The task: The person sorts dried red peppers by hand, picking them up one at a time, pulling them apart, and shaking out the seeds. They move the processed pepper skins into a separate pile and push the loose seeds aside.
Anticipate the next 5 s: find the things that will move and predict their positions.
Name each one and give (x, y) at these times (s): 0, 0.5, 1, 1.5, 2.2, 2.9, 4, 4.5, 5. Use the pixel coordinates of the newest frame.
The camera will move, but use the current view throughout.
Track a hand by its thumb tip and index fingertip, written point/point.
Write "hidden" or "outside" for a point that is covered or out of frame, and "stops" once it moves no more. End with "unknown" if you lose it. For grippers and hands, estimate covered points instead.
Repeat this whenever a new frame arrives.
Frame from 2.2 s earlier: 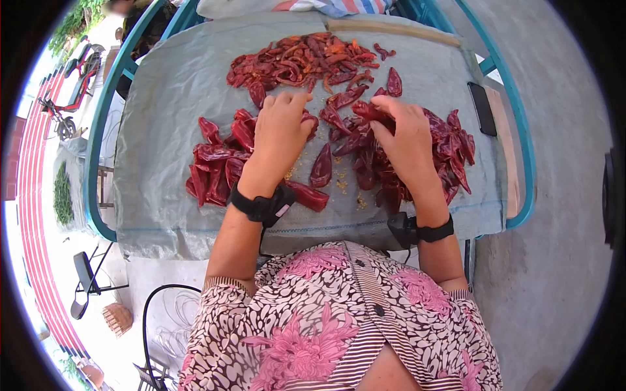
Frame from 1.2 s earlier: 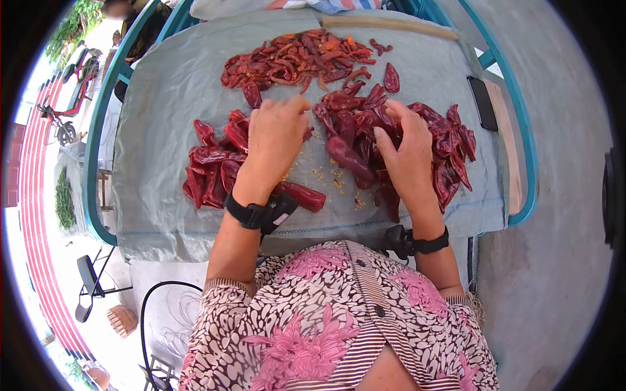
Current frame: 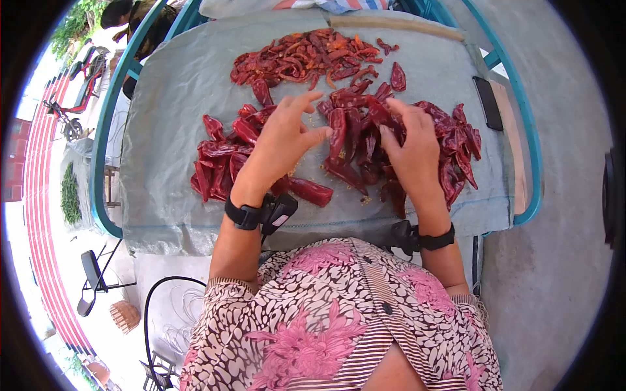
tapered dried red pepper: (262, 92) (262, 92) (262, 92) (262, 92) (262, 92) (262, 92) (262, 92) (277, 77) (253, 104)
pointed dried red pepper: hidden hidden hidden (338, 151) (327, 167) stops
left hand: (326, 132)/(320, 97) (273, 159)/(268, 139) (307, 196)/(292, 181) (289, 147)/(279, 121) (297, 131)/(290, 104) (346, 138)/(343, 111) (320, 111)/(311, 100) (287, 98)/(285, 94) (284, 134)/(282, 117)
right hand: (387, 127)/(390, 101) (334, 190)/(319, 170) (354, 158)/(346, 142) (380, 155)/(372, 137) (373, 140)/(372, 107) (342, 154)/(352, 100) (358, 137)/(357, 104) (363, 131)/(364, 101) (355, 121)/(352, 100)

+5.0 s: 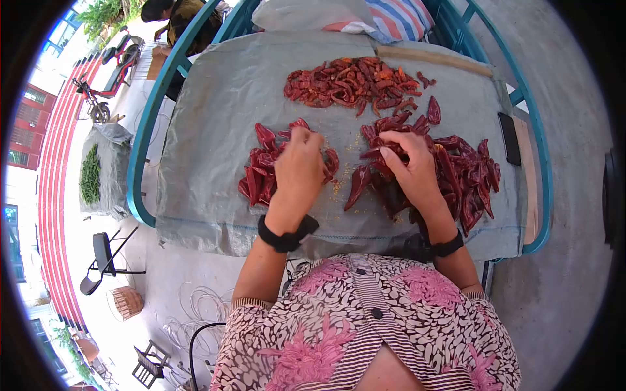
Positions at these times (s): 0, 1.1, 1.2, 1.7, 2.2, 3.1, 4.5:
dark dried red pepper: hidden (358, 158) (371, 154) (367, 157) hidden hidden hidden
left hand: (322, 156)/(323, 141) (345, 160)/(347, 147) (340, 158)/(343, 148) (332, 158)/(340, 137) (348, 160)/(345, 147) (305, 154)/(309, 143) (335, 163)/(349, 131)
right hand: (386, 153)/(386, 135) (365, 176)/(365, 142) (374, 171)/(376, 137) (385, 163)/(391, 133) (357, 171)/(357, 142) (374, 169)/(369, 148) (383, 161)/(389, 129)

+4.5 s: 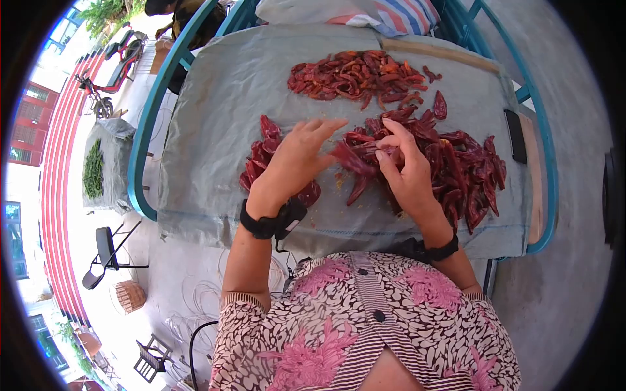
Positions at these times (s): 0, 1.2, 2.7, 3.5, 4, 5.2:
bright red dried pepper: hidden hidden hidden hidden (361, 156) (378, 144)
left hand: (332, 155)/(346, 123) (340, 162)/(340, 140) (310, 197)/(315, 174) (332, 191)/(344, 177) (313, 166)/(311, 145) (324, 151)/(321, 132)
right hand: (380, 154)/(386, 121) (381, 145)/(381, 132) (380, 151)/(380, 130) (395, 147)/(404, 118) (372, 165)/(370, 139) (394, 158)/(398, 131)

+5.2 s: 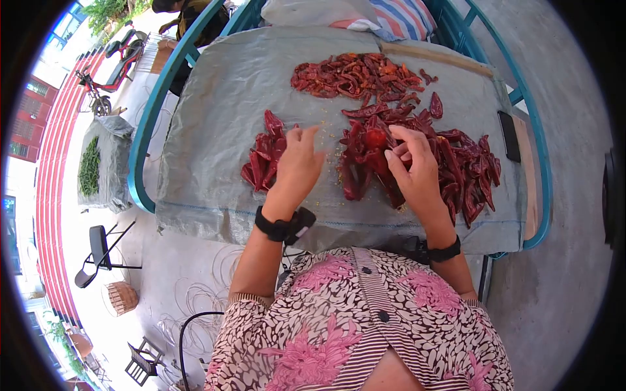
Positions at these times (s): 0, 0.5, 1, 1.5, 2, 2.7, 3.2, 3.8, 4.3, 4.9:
left hand: (319, 148)/(316, 129) (332, 157)/(335, 123) (284, 143)/(284, 130) (323, 154)/(331, 142) (277, 152)/(267, 126) (325, 163)/(322, 149) (294, 152)/(290, 136) (266, 162)/(246, 142) (285, 171)/(277, 154) (314, 162)/(305, 142)
right hand: (389, 153)/(393, 127) (369, 160)/(370, 132) (375, 150)/(377, 131) (365, 147)/(359, 121) (371, 141)/(375, 115) (357, 159)/(359, 126) (365, 149)/(368, 122) (365, 141)/(364, 121) (363, 147)/(361, 123) (345, 144)/(345, 124)

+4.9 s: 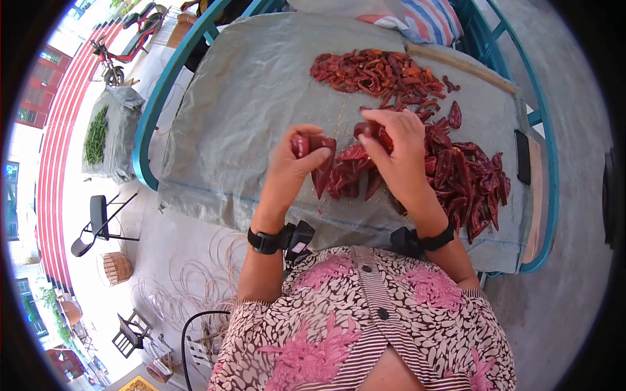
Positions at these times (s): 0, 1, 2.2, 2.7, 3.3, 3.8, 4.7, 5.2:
short wide dried pepper: hidden hidden (309, 125) (297, 104) stops
left hand: (328, 153)/(320, 131) (322, 160)/(319, 134) (325, 168)/(319, 140) (322, 175)/(328, 153) (351, 172)/(352, 162) (350, 179)/(344, 160) (338, 171)/(330, 155) (357, 174)/(359, 163)
right hand: (362, 139)/(365, 119) (375, 154)/(365, 139) (379, 166)/(371, 152) (382, 155)/(376, 146) (385, 145)/(384, 126) (377, 161)/(367, 146) (388, 153)/(393, 134) (380, 149)/(385, 124)

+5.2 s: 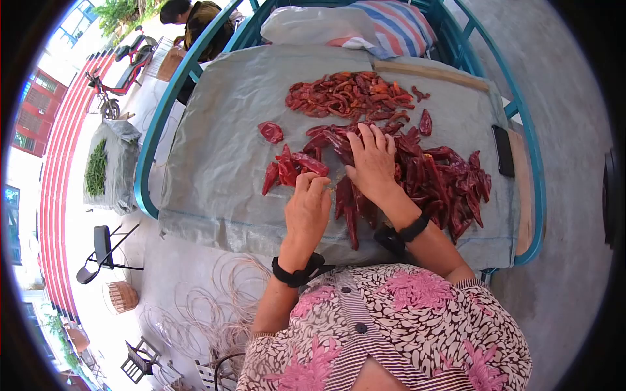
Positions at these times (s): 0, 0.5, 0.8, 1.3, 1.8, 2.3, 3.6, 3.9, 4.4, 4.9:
plump maroon dried pepper: hidden hidden hidden hidden hidden (337, 146) (305, 137) stops
large dried red pepper: hidden hidden hidden hidden hidden hidden (336, 129) (308, 155) (280, 155) hidden
narrow dried red pepper: hidden hidden hidden hidden hidden hidden hidden hidden (331, 161) (298, 155)
left hand: (326, 191)/(326, 180) (326, 190)/(325, 169) (298, 194)/(292, 184) (326, 175)/(318, 166) (297, 161)/(286, 148) (339, 164)/(331, 153) (313, 176)/(308, 145) (302, 175)/(291, 154) (331, 178)/(320, 155) (295, 164)/(287, 146)
right hand: (349, 166)/(351, 142) (345, 174)/(339, 166) (354, 161)/(354, 147) (344, 178)/(350, 170) (354, 150)/(356, 128) (344, 160)/(340, 141) (352, 139)/(356, 124) (343, 159)/(345, 141) (340, 159)/(339, 144) (356, 155)/(349, 143)

